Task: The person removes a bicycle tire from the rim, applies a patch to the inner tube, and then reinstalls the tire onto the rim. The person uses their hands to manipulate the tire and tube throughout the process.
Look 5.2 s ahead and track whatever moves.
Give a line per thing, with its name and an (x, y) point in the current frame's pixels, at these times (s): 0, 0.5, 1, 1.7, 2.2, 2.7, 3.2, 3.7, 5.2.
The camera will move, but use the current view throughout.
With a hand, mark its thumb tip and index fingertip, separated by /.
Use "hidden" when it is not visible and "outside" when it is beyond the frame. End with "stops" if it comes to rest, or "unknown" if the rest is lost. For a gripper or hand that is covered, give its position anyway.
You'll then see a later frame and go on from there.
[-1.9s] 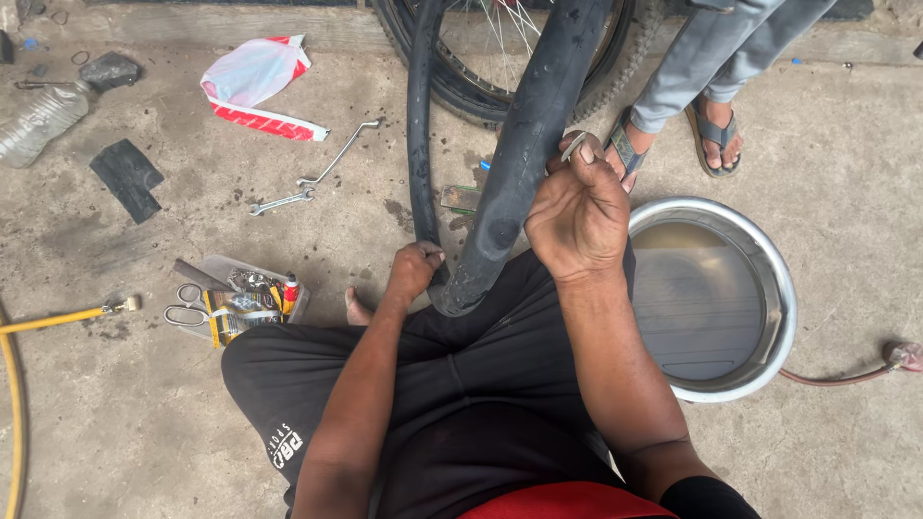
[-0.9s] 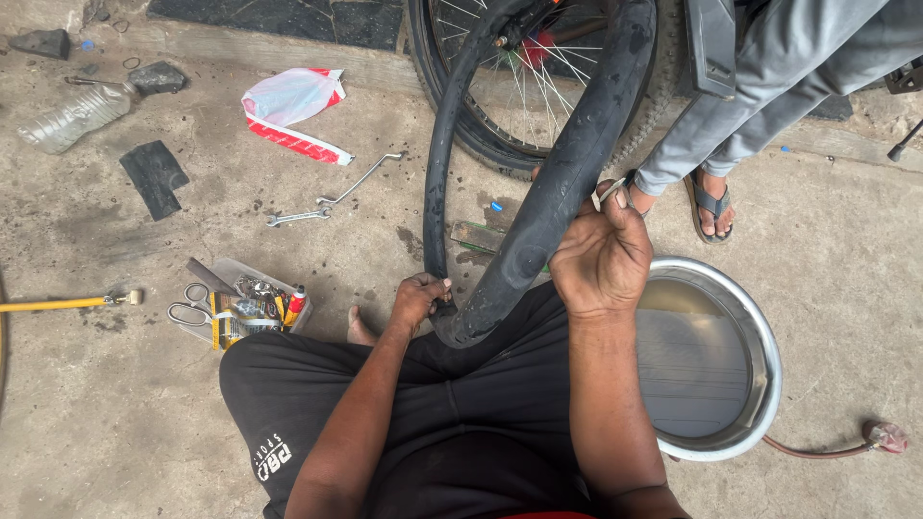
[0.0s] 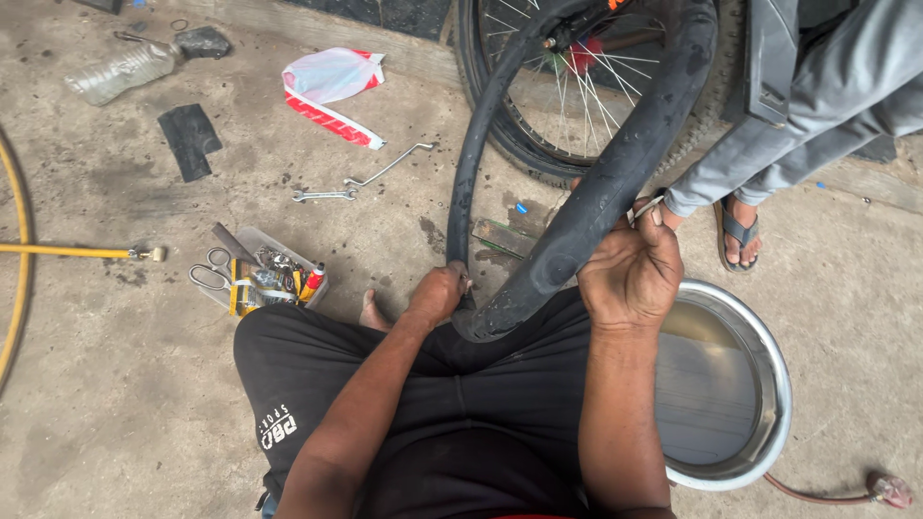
black inner tube: (594, 209) (601, 216) (597, 235) (581, 243) (582, 247) (585, 248) (571, 241) stops
round tube patch: (646, 208) (649, 209) (653, 219) (607, 261) (570, 295) (564, 296) (553, 295) hidden hidden
left hand: (471, 279)/(463, 278) (415, 260)/(421, 258) (427, 237)/(427, 232) (526, 346)/(544, 319) (531, 359)/(549, 325) (535, 361)/(550, 325) (545, 341)/(547, 319) (562, 311)/(563, 301) (532, 315)/(547, 296)
right hand: (649, 216)/(641, 204) (657, 214)/(642, 199) (651, 217)/(645, 204) (679, 307)/(687, 304) (569, 305)/(582, 306) (662, 330)/(623, 308) (616, 285)/(545, 263) (575, 292)/(570, 279) (566, 307)/(560, 285)

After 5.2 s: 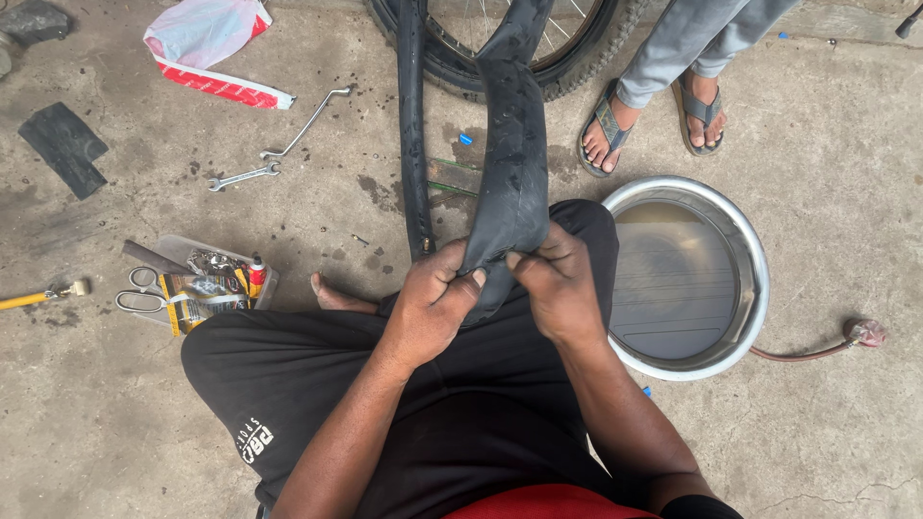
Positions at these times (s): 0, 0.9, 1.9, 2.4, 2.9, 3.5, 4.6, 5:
black inner tube: (512, 180) (353, 167) (366, 181) (366, 181) (366, 181) (415, 169) (431, 210) (428, 209)
bicycle with knobby front tire: (476, 36) (476, 36) (476, 36) (476, 36) (476, 36) (476, 36) outside outside
round tube patch: hidden (336, 215) (415, 180) stops
red and green sanding block: (454, 177) (454, 177) (444, 191) (143, 384) (133, 244) (138, 329) stops
left hand: (479, 276)/(493, 250) (318, 226)/(330, 191) (295, 298)/(294, 281) (272, 291)/(314, 249) (173, 228)/(136, 241) (355, 286)/(341, 268) (381, 301)/(384, 290) (397, 300)/(398, 290)
right hand: (515, 258)/(505, 235) (493, 158)/(497, 148) (476, 165)/(489, 165) (430, 236)/(435, 186) (464, 234)/(467, 221) (393, 304)/(384, 280) unknown

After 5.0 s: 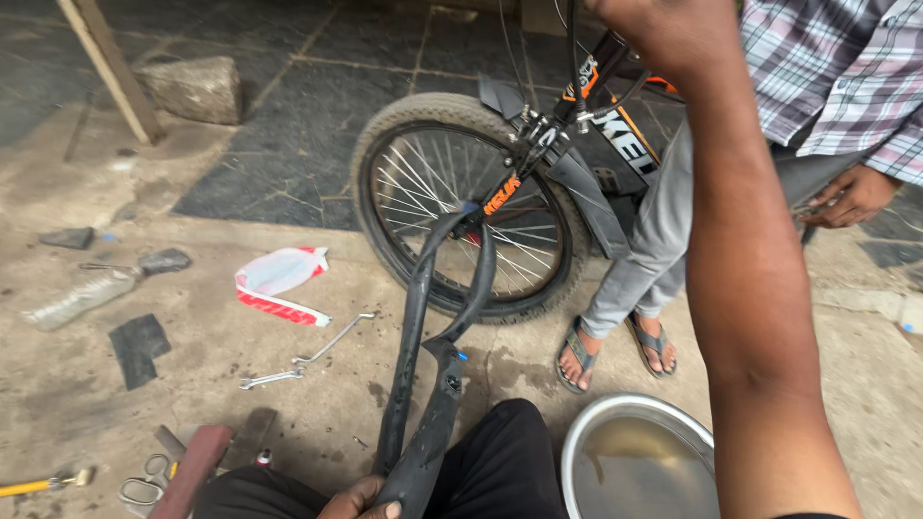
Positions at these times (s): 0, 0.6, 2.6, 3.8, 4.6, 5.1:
black inner tube: (441, 396) (418, 398) (422, 384) stops
bicycle with knobby front tire: (475, 222) (460, 232) (482, 235) (503, 258) (492, 267) (489, 263)
left hand: (397, 503)/(398, 498) outside/(416, 505) unknown

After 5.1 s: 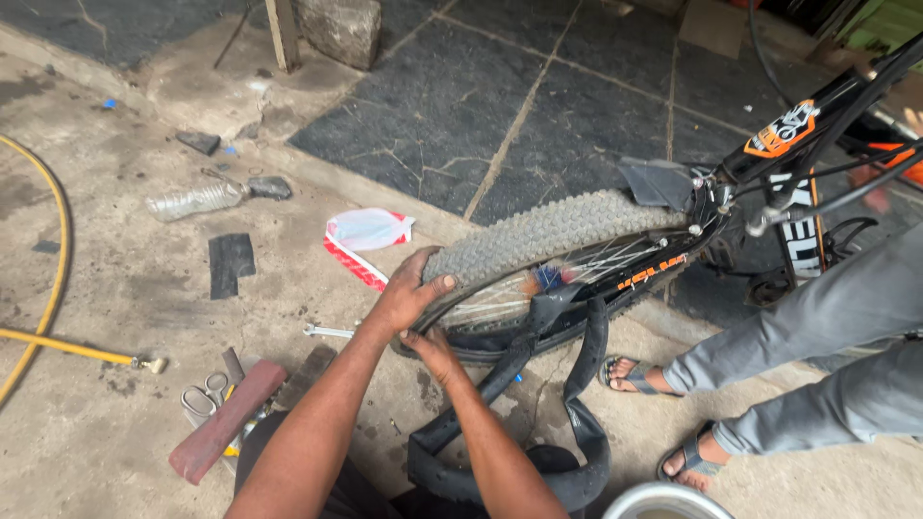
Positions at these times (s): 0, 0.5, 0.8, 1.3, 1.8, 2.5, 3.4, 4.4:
bicycle with knobby front tire: (562, 267) (569, 262) (587, 255) (595, 258) (596, 268) (603, 251) (589, 250) (576, 274)
left hand: (453, 280)/(435, 248) (461, 269)/(442, 240) (459, 271)/(439, 207) (485, 282)/(454, 227) (468, 288)/(445, 221) (491, 280)/(453, 210) (465, 281)/(429, 209) (447, 286)/(428, 229)
right hand: (404, 330)/(404, 311) (402, 341)/(405, 334) (455, 284)/(451, 276) (494, 290)/(472, 273) (482, 307)/(473, 296) (408, 347)/(407, 334) (445, 294)/(430, 283) (474, 308)/(474, 277)

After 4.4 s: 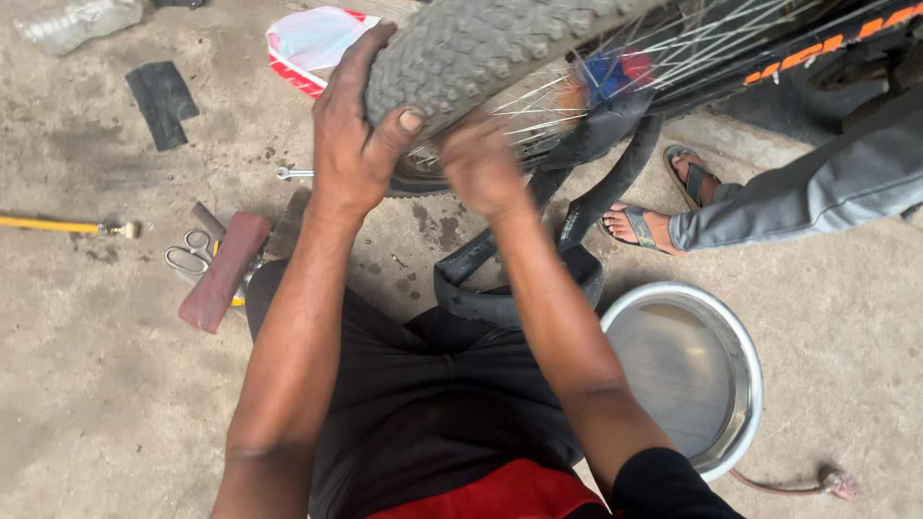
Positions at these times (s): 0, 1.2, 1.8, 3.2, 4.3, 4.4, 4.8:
bicycle with knobby front tire: (591, 72) (615, 60) (589, 80) (571, 94) (552, 138) (552, 129) (535, 125)
left hand: (415, 112)/(378, 27) (432, 152)/(382, 58) (388, 205)/(353, 94) (423, 169)/(362, 77) (350, 192)/(335, 142) (397, 176)/(336, 97) (437, 140)/(359, 65)
right hand: (461, 138)/(456, 96) (402, 212)/(398, 184) (501, 133)/(481, 101) (470, 155)/(441, 138) (364, 216)/(387, 161) (365, 223)/(383, 166) (442, 233)/(459, 188)

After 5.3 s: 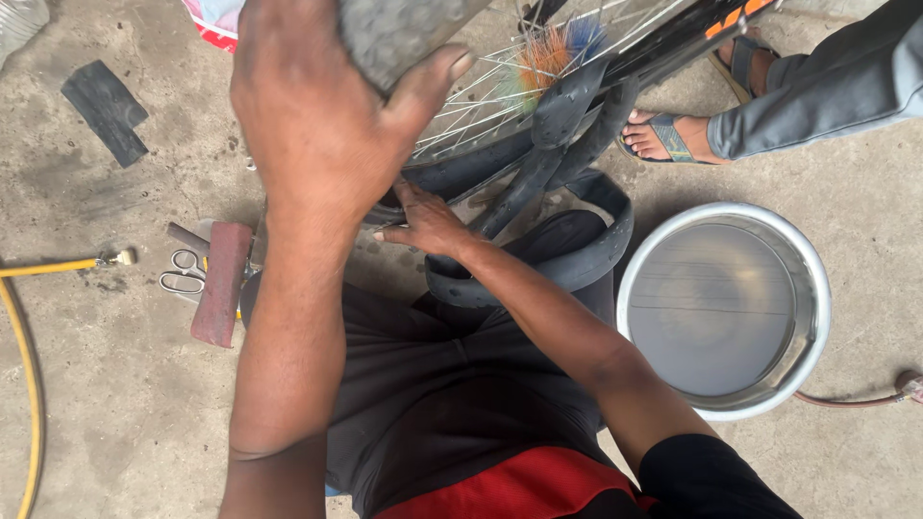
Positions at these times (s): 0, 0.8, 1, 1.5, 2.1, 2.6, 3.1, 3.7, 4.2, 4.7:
black inner tube: (526, 187) (526, 187) (526, 187) (525, 296) (229, 418) (339, 368) (365, 389) (561, 178) (482, 198) (453, 276)
bicycle with knobby front tire: (534, 79) (491, 63) (482, 61) (482, 61) (482, 61) (482, 61) (482, 61) (482, 61) (482, 61) (485, 96)
left hand: (437, 79)/outside (285, 77)/(178, 3) (298, 121)/(195, 94) (493, 291)/(491, 268) outside (290, 401)/(272, 365) outside (360, 144)/(350, 131) (365, 132)/(340, 103) (295, 138)/(236, 118)
right hand: (376, 241)/(397, 162) (382, 220)/(389, 164) (472, 228)/(471, 196) (590, 225)/(608, 206) (561, 85)/(580, 46) (550, 78)/(575, 70) (639, 14)/(642, 13) (854, 34)/outside (585, 130)/(601, 91) (408, 250)/(410, 194)

